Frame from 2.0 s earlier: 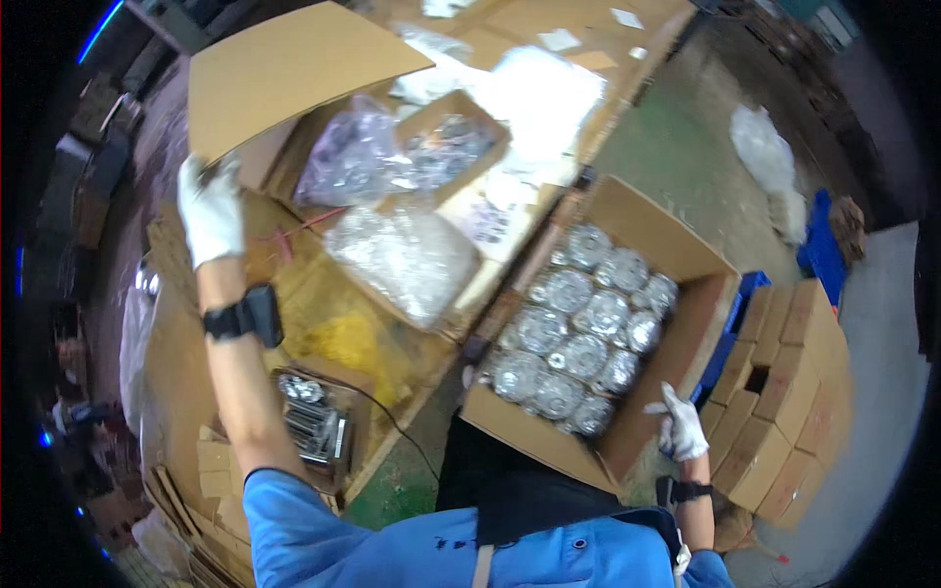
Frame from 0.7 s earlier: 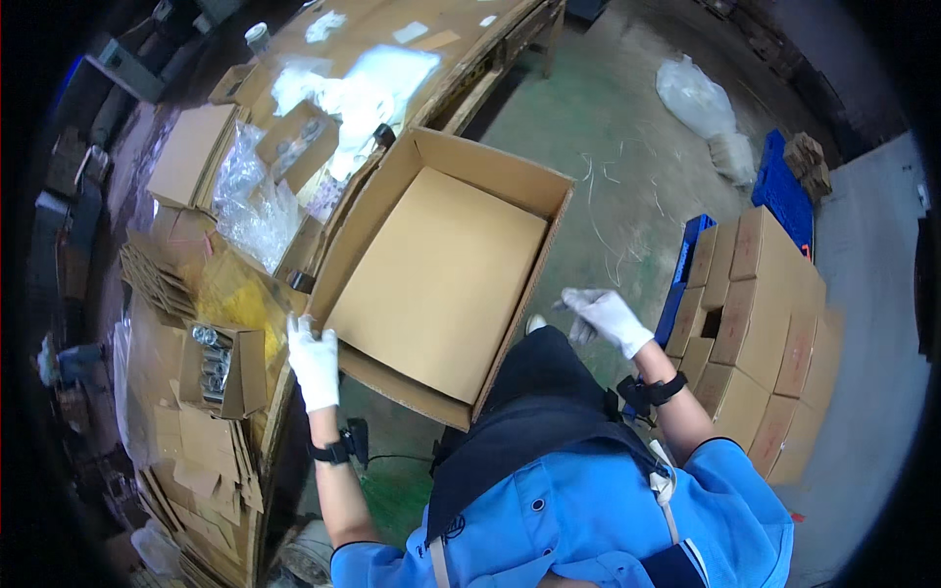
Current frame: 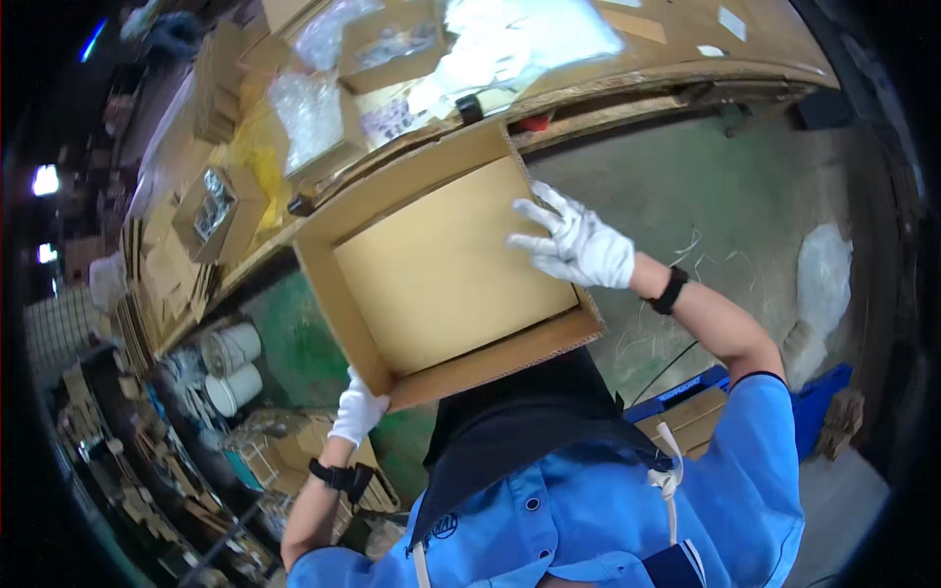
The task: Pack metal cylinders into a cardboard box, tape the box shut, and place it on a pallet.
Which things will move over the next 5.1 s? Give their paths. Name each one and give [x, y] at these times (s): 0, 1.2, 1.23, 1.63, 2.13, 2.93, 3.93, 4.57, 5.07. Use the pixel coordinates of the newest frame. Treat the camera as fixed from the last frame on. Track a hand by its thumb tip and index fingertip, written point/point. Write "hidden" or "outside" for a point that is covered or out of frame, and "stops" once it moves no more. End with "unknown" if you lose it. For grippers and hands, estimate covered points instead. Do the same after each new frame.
cardboard box of metal cylinders: [448, 268] [462, 274] [453, 276] [457, 274] [464, 277] [455, 272] [469, 268] [459, 273] [459, 273]
red tape dispenser: [535, 123] hidden hidden hidden hidden [511, 247] [358, 314] [572, 225] [529, 137]
left hand: [387, 397]/[351, 365] [451, 299]/[427, 268] [451, 293]/[426, 263] [365, 310]/[343, 320] [438, 256]/[397, 249] [404, 265]/[412, 251] [359, 304]/[359, 304] [576, 247]/[567, 227] [528, 317]/[527, 313]
right hand: [545, 255]/[524, 226] [438, 189]/[429, 183] [438, 174]/[431, 169] [471, 217]/[461, 190] [534, 125]/[539, 118] [535, 254]/[550, 244] [386, 308]/[420, 297] [593, 240]/[608, 231] [543, 134]/[555, 119]

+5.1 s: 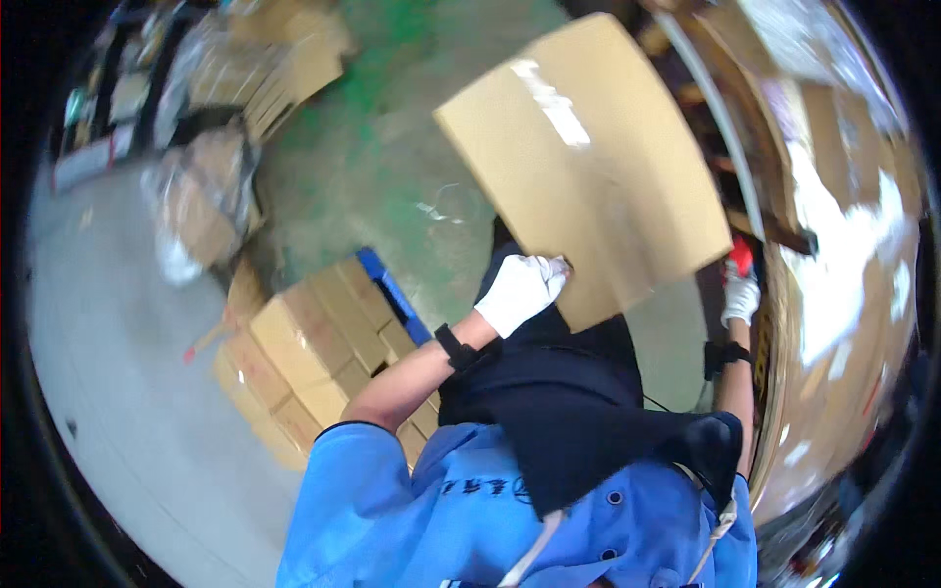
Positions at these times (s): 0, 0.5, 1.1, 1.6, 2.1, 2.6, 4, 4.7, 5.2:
cardboard box of metal cylinders: [591, 169] [591, 169] [591, 177] [574, 215] [558, 240] [530, 252] [477, 536] [411, 548] [357, 517]
left hand: [562, 275]/[563, 270] [448, 237]/[447, 245] [470, 113]/[473, 123] [442, 183]/[450, 188] [441, 178]/[449, 187] [405, 197]/[419, 201] [534, 546]/[534, 534] [457, 557]/[459, 548] [366, 526]/[371, 518]
right hand: [730, 259]/[740, 270] [713, 256]/[702, 261] [672, 310]/[662, 303] [671, 298]/[662, 292] [671, 303]/[663, 298] [671, 258]/[664, 249] [427, 499]/[427, 491] [371, 510]/[375, 501] [356, 469]/[361, 460]

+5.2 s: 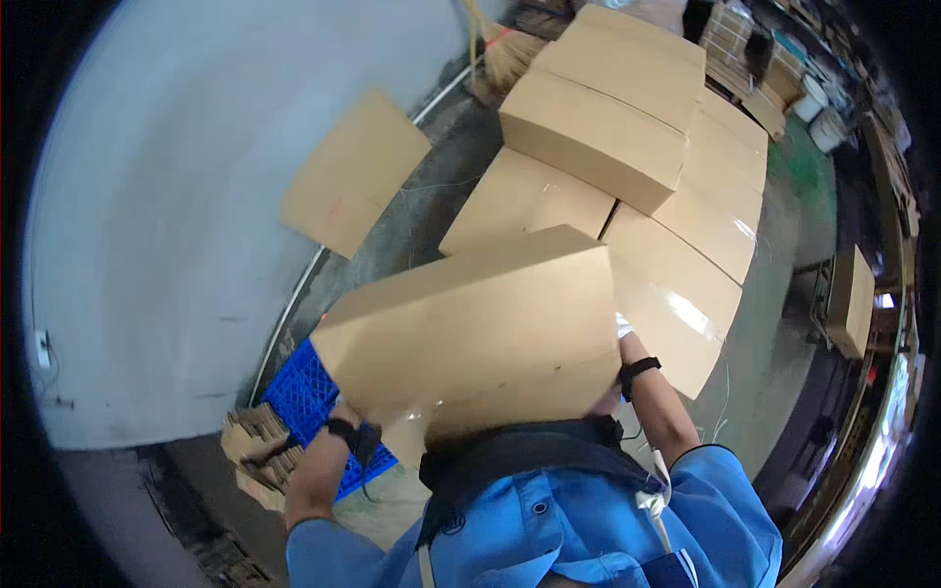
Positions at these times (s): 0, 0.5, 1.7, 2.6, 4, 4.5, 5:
cardboard box of metal cylinders: [473, 338] [533, 251] [549, 233] [534, 192] stops
blue and orange tape dispenser: [324, 326] [324, 326] [324, 326] [324, 326] [300, 274] [283, 189] [330, 139]
left hand: [380, 372]/[398, 369] [425, 227]/[441, 236] [458, 259]/[475, 258] [391, 374]/[391, 371] [298, 293]/[300, 287] [295, 218]/[304, 210] [319, 174]/[315, 170]
right hand: [608, 279]/[591, 281] [660, 300]/[638, 305] [700, 236]/[700, 242] [438, 202]/[444, 200] [379, 255]/[392, 253] [289, 188]/[294, 196] [336, 144]/[340, 151]

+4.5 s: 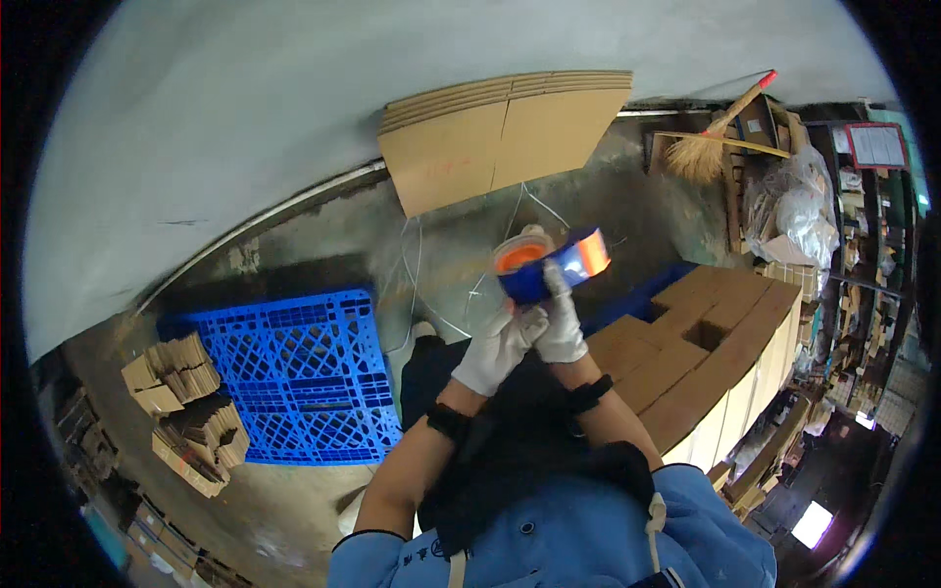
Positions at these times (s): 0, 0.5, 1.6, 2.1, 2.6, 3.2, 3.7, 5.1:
blue and orange tape dispenser: [548, 265] [606, 187] [636, 205] [658, 198] [705, 152] [564, 63] [628, 186] [533, 162]
stack of flattened cardboard boxes: [500, 135] [496, 131] [541, 201] [545, 186] [568, 207] [572, 150] [515, 128] [515, 128]
empty cardboard box: hidden hidden hidden hidden hidden hidden [531, 142] [500, 261]
left hand: [507, 302]/[527, 296] [490, 114]/[485, 96] [541, 221]/[530, 196] [616, 178]/[608, 158] [547, 200]/[541, 177] [450, 206]/[448, 198] [517, 151]/[499, 136] [445, 320]/[423, 311]
right hand: [555, 264]/[531, 258] [609, 184]/[598, 190] [637, 192]/[626, 193] [659, 194]/[652, 192] [676, 147]/[672, 146] [603, 70]/[582, 95] [642, 189]/[628, 193] [537, 186]/[527, 168]

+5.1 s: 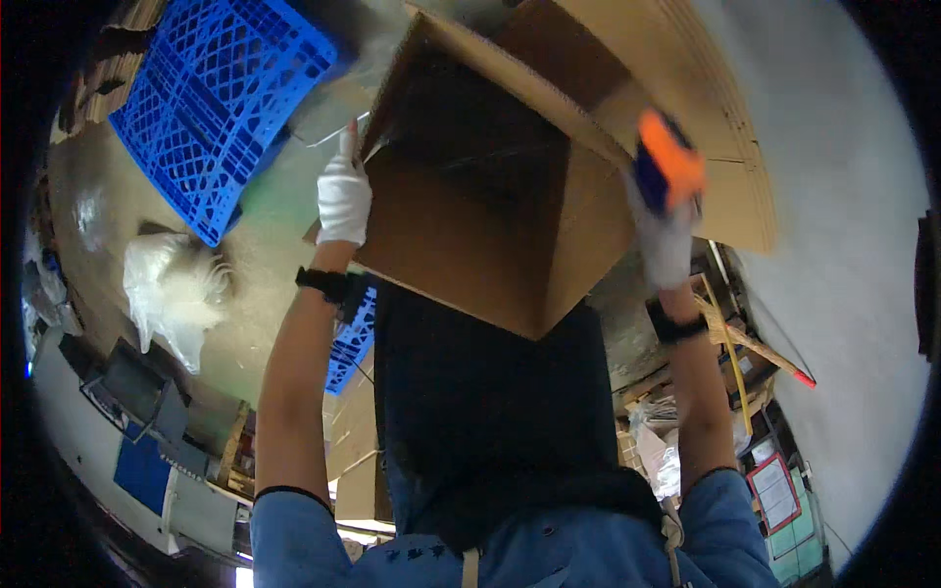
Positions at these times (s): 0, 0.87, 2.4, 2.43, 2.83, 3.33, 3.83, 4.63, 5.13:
blue and orange tape dispenser: [666, 162] [508, 132] [418, 153] [419, 148] [412, 147] [580, 249] [577, 224] [486, 145] [359, 60]
empty cardboard box: [485, 184] [474, 171] [471, 160] [476, 161] [482, 156] [462, 168] [448, 165] [481, 154] [213, 71]
left hand: [357, 163]/[348, 128] [391, 195]/[388, 132] [340, 122]/[344, 112] [342, 110]/[344, 101] [390, 106]/[377, 103] [510, 201]/[502, 157] [575, 223]/[589, 212] [362, 140]/[338, 132] [126, 234]/[101, 242]
right hand: [628, 181]/[648, 154] [491, 171]/[517, 122] [425, 175]/[451, 180] [419, 169]/[447, 177] [417, 157]/[451, 177] [580, 253]/[600, 264] [564, 229]/[579, 239] [601, 232]/[590, 230] [351, 72]/[357, 79]

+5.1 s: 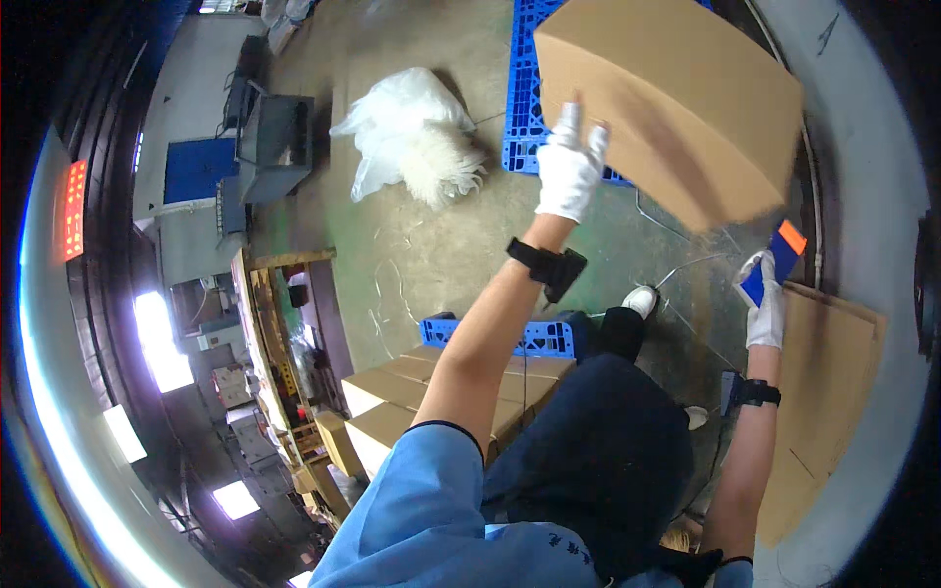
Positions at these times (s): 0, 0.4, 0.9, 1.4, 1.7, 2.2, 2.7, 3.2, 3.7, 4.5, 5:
blue and orange tape dispenser: [773, 262] [742, 394] [721, 489] [787, 497] [757, 485] [806, 390] [725, 410] [748, 381] [750, 413] [706, 398] [706, 410]
empty cardboard box: [673, 106] [617, 71] stops
empty cardboard box: hidden hidden [806, 434] [797, 430] [755, 436] [730, 386] [716, 375] [739, 376] [732, 373] [724, 364] [725, 361]
left hand: [606, 134]/[579, 98] [746, 347]/[750, 312] [796, 442]/[814, 435] [812, 426]/[825, 418] [779, 369]/[798, 370] [701, 288]/[703, 272] [693, 359]/[718, 320] [678, 340]/[715, 316] [697, 333]/[715, 281] [714, 377]/[720, 377] [719, 344]/[714, 352]
right hand: [768, 263]/[761, 264] [726, 395]/[728, 389] [717, 484]/[710, 482] [773, 492]/[777, 498] [744, 484]/[761, 490] [783, 397]/[797, 405] [711, 416]/[726, 420] [729, 389]/[751, 386] [742, 407]/[752, 408] [702, 409]/[701, 410] [705, 416]/[707, 415]

